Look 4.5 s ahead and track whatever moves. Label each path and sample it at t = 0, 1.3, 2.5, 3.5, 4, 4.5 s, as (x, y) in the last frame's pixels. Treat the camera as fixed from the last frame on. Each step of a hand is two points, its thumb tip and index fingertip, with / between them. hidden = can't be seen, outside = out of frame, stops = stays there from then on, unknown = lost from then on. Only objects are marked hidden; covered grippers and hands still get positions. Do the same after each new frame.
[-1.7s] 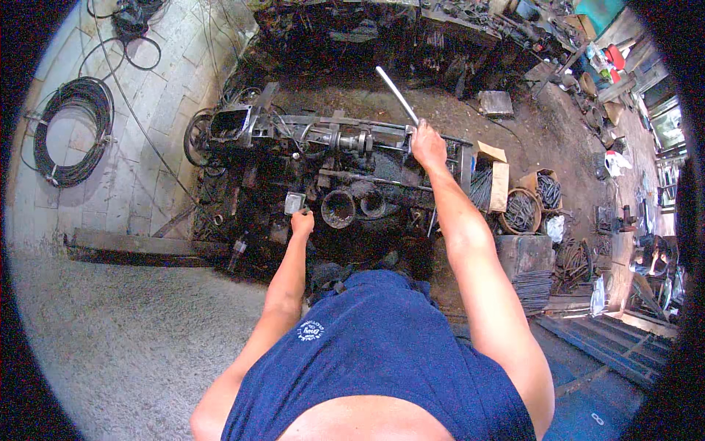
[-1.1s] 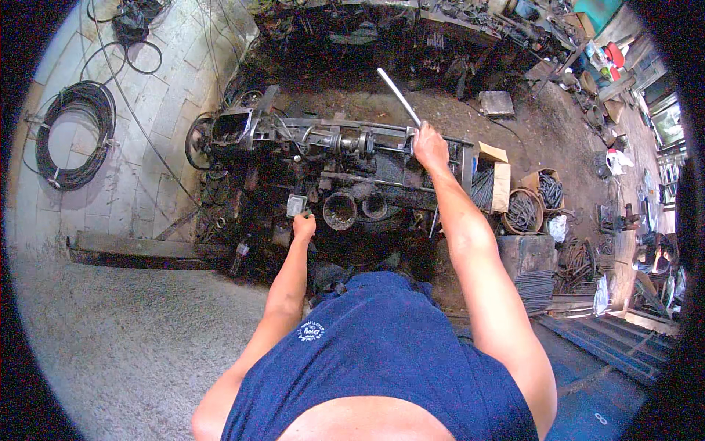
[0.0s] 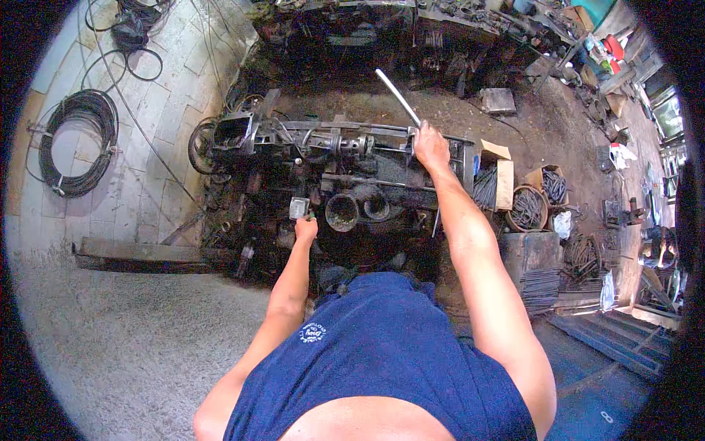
long steel handle bar: (409, 111) (410, 111) (416, 107) (429, 114) (452, 143) (441, 142)
green machine lever: (308, 217) (308, 218) (314, 236) stops
sliding vise carriage: (411, 150) (413, 149) (419, 147) (434, 150) stops
left hand: (313, 217)/(310, 215) (313, 219)/(309, 215) (322, 252)/(319, 249) (296, 222)/(291, 219) (400, 91)/(412, 82) (383, 133)/(377, 130)
right hand: (416, 130)/(423, 128) (418, 130)/(426, 128) (428, 133)/(441, 146) (443, 145)/(453, 159) (505, 203)/(493, 202) (522, 162)/(518, 168)

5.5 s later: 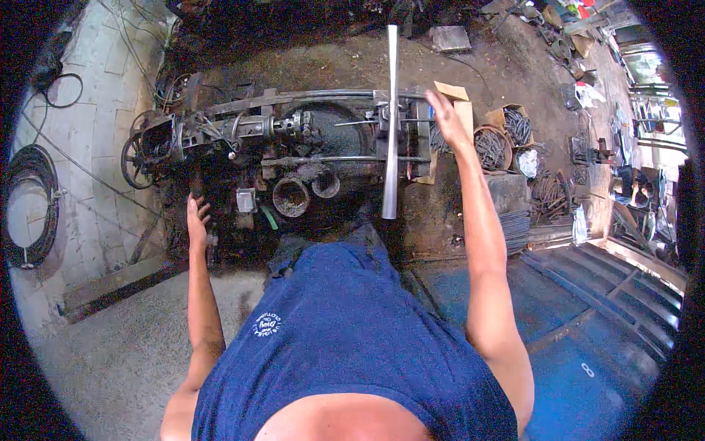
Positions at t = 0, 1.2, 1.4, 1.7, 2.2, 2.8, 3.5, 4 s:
long steel handle bar: (393, 116) (381, 103) (381, 98) (378, 100) (383, 102) (388, 105) stops
thin steel rod: (359, 122) (395, 125) hidden hidden hidden hidden hidden hidden
thin steel rod: hidden hidden hidden hidden (435, 130) (415, 125) stops
left hand: (190, 200)/(190, 192) (332, 179)/(321, 144) (334, 162)/(326, 145) (313, 138)/(307, 126) (306, 133)/(306, 114) (316, 136)/(312, 112) (308, 147)/(302, 123) (301, 144)/(301, 127)
right hand: (428, 99)/(439, 95) (434, 131)/(428, 133) (527, 170)/(522, 168) (490, 146)/(489, 144) (416, 128)/(413, 128) (418, 129)/(415, 124) (399, 133)/(398, 120) (399, 129)/(399, 124)

